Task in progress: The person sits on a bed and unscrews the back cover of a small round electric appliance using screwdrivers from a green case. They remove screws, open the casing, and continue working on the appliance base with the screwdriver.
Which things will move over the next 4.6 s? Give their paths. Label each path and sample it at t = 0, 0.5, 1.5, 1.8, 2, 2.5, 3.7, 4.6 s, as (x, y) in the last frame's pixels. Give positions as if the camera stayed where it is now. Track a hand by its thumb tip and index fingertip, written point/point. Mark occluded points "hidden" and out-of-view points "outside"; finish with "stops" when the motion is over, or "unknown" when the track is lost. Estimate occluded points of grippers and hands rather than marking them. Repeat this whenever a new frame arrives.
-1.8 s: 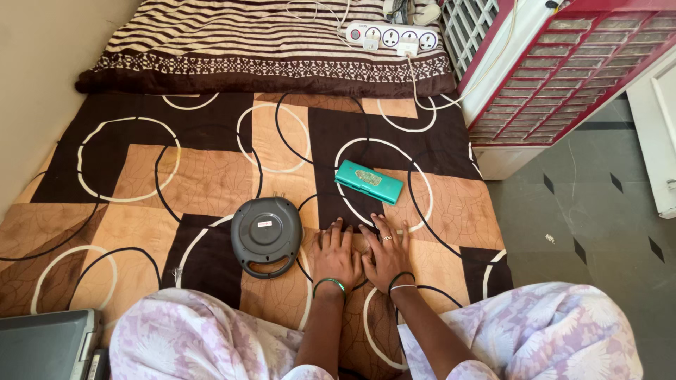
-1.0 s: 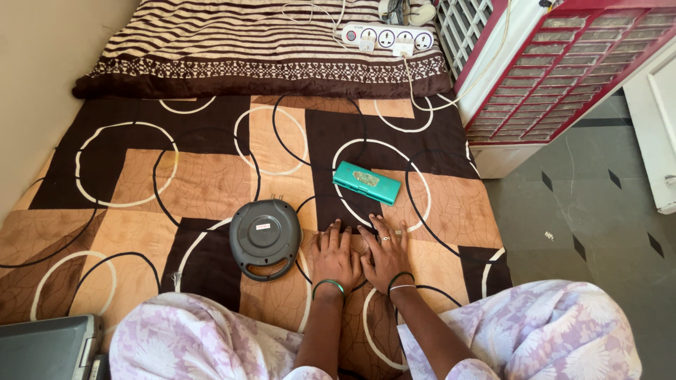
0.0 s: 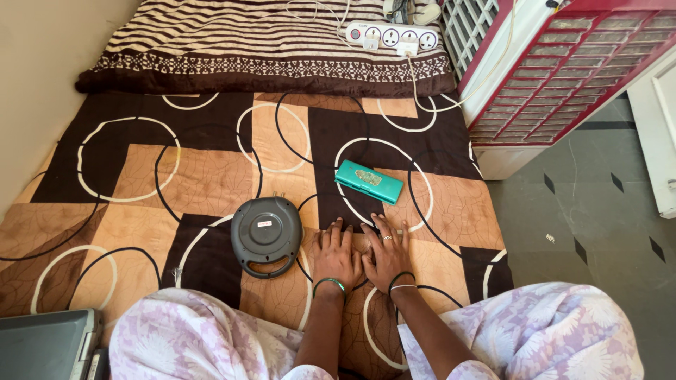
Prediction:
round grey and yellow extension cord reel: (266, 234) (266, 234) (282, 233) (322, 242) (335, 248) (350, 251) (377, 244) (334, 259)
left hand: (356, 251)/(348, 225) (357, 253)/(348, 225) (310, 262)/(307, 252) (343, 265)/(327, 258) (322, 246)/(317, 251) (307, 232)/(317, 245) (320, 237)/(326, 240) (255, 234)/(244, 222)
right hand: (366, 254)/(364, 223) (366, 255)/(365, 223) (368, 260)/(363, 236) (370, 273)/(366, 245) (378, 281)/(377, 247) (378, 260)/(378, 238) (407, 239)/(399, 231) (353, 286)/(335, 278)

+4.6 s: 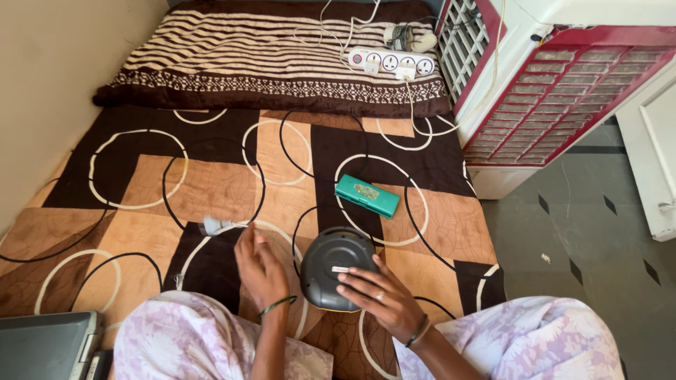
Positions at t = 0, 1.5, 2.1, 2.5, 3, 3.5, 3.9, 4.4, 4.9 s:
round grey and yellow extension cord reel: (340, 269) (328, 282) stops
green screwdriver case: (367, 195) (395, 262) (392, 260) (402, 261) stops
thin silver screwdriver: hidden hidden hidden hidden hidden hidden hidden (367, 222) (373, 251)
silver screwdriver with yellowish end: hidden hidden hidden (397, 258) (397, 258) (397, 258) (392, 253) (386, 247) (377, 275)
left hand: (264, 242)/(253, 230) (351, 261)/(346, 243) (381, 290)/(375, 254) (376, 282)/(373, 253) (381, 285)/(375, 254) (384, 267)/(380, 254) (402, 252)/(384, 255) (377, 234)/(383, 238) (373, 252)/(383, 245)
right hand: (358, 296)/(341, 288) (389, 294)/(409, 253) (395, 278)/(404, 244) (422, 267)/(424, 253) (411, 254)/(410, 249) (413, 243)/(413, 239) (412, 250)/(416, 246) (413, 244)/(413, 242) (416, 241)/(403, 235)

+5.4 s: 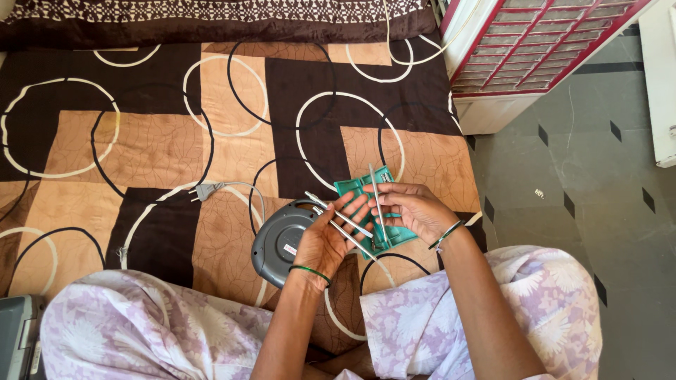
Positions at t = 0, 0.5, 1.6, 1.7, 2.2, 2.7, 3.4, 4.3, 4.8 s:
thin silver screwdriver: (339, 214) (333, 219) (348, 225) (353, 223) (351, 218) (373, 213) (363, 213) (354, 218) (298, 230)
thin silver screwdriver: (377, 203) (395, 203) (385, 203) stops
silver screwdriver with yellowish end: (345, 234) (345, 239) (353, 237) (357, 239) (383, 204) (393, 208) hidden (381, 219) (381, 219)
left hand: (331, 202)/(353, 195) (340, 215)/(346, 209) (362, 228)/(356, 213) (366, 229)/(362, 214) (359, 213)/(339, 186) (373, 203)/(357, 178) (363, 202)/(335, 174) (300, 226)/(276, 212) (295, 257)/(263, 239)
right hand: (381, 198)/(367, 189) (389, 208)/(391, 193) (379, 200)/(384, 196) (370, 195)/(375, 194) (384, 182)/(378, 191) (392, 179)/(390, 189) (380, 209)/(386, 199) (357, 229)/(355, 229) (286, 239)/(283, 232)

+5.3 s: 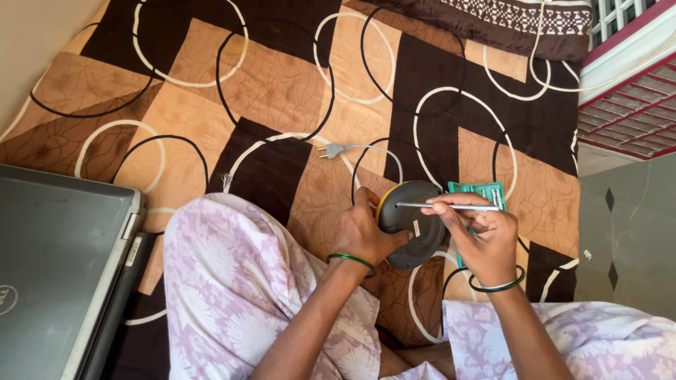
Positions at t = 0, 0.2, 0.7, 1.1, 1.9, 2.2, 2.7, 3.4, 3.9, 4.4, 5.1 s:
round grey and yellow extension cord reel: (412, 224) (413, 224) (414, 225) (404, 198) (407, 198) (411, 200) (412, 199) (412, 203) (409, 200) (412, 200) (398, 199)
thin silver screwdriver: (447, 206) (449, 208) (452, 223) (430, 213) (423, 222) (418, 225) (434, 216) (418, 228) (430, 220) (424, 219) (444, 231)
left hand: (408, 236)/(376, 201) (409, 235)/(376, 199) (415, 240)/(388, 195) (399, 218)/(387, 175) (401, 212)/(398, 166) (400, 214)/(402, 169) (406, 212)/(402, 170) (401, 220)/(406, 176) (402, 216)/(400, 174) (405, 215)/(404, 172) (397, 202)/(384, 164)
right hand: (438, 208)/(434, 201) (439, 212)/(435, 202) (441, 228)/(442, 213) (439, 227)/(442, 213) (426, 230)/(423, 222) (426, 225)/(417, 242) (435, 223)/(439, 210) (421, 224)/(416, 246) (430, 225)/(433, 215) (423, 215)/(419, 225) (451, 225)/(433, 249)

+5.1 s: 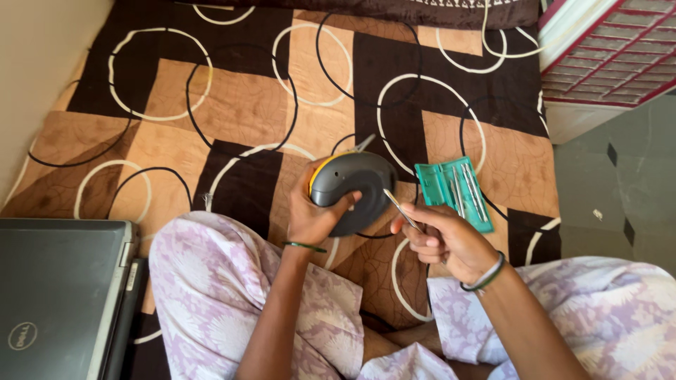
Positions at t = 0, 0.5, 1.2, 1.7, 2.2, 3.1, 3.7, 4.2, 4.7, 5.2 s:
round grey and yellow extension cord reel: (353, 192) (369, 218) (347, 219) (341, 217) (284, 175) (346, 214) stops
green screwdriver case: (454, 195) (454, 195) (454, 195) (454, 195) (454, 195) (454, 195) (454, 195) (454, 195) (440, 139) (434, 139)
thin silver screwdriver: (405, 214) (411, 221) (408, 215) (520, 185) (509, 185) (476, 200) (478, 196) (470, 218) (461, 160) (455, 206)
thin silver screwdriver: (469, 191) (469, 191) (469, 191) (469, 191) (469, 191) (464, 197) (486, 215) (473, 231) (468, 179) (459, 206)
left hand: (358, 195)/(340, 162) (365, 220)/(361, 184) (353, 220)/(347, 187) (344, 210)/(332, 189) (289, 166)/(260, 156) (348, 206)/(333, 193) (349, 203)/(334, 187) stops
right hand: (409, 208)/(398, 232) (422, 218)/(400, 237) (424, 224)/(404, 227) (512, 196)/(520, 186) (499, 194)/(505, 189) (467, 211)/(474, 215) (485, 207)/(479, 215) (463, 243)/(463, 255) (453, 182)/(449, 187) (464, 214)/(461, 203)

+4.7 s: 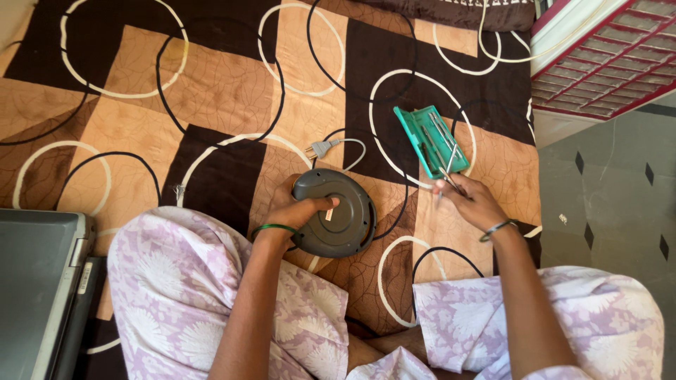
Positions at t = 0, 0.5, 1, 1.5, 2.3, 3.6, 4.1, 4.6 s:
round grey and yellow extension cord reel: (333, 212) (332, 212) (336, 212) (349, 215) (348, 189) (355, 188) (357, 189) (363, 187)
thin silver screwdriver: (450, 165) (439, 211) (462, 245) stops
thin silver screwdriver: (456, 186) (445, 212) (418, 204) (408, 197) (381, 188) (386, 209) (382, 206) (387, 199)
left hand: (334, 204)/(316, 184) (333, 204)/(316, 182) (340, 207)/(326, 177) (355, 223)/(350, 179) (350, 201)/(342, 154) (352, 205)/(354, 161) (348, 214)/(354, 161) (348, 222)/(359, 160)
right hand: (438, 186)/(434, 190) (447, 219)/(444, 207) (426, 217)/(426, 215) (414, 202)/(411, 194) (399, 204)/(394, 187) (382, 212)/(384, 206) (376, 209)/(370, 218) (394, 205)/(392, 193)

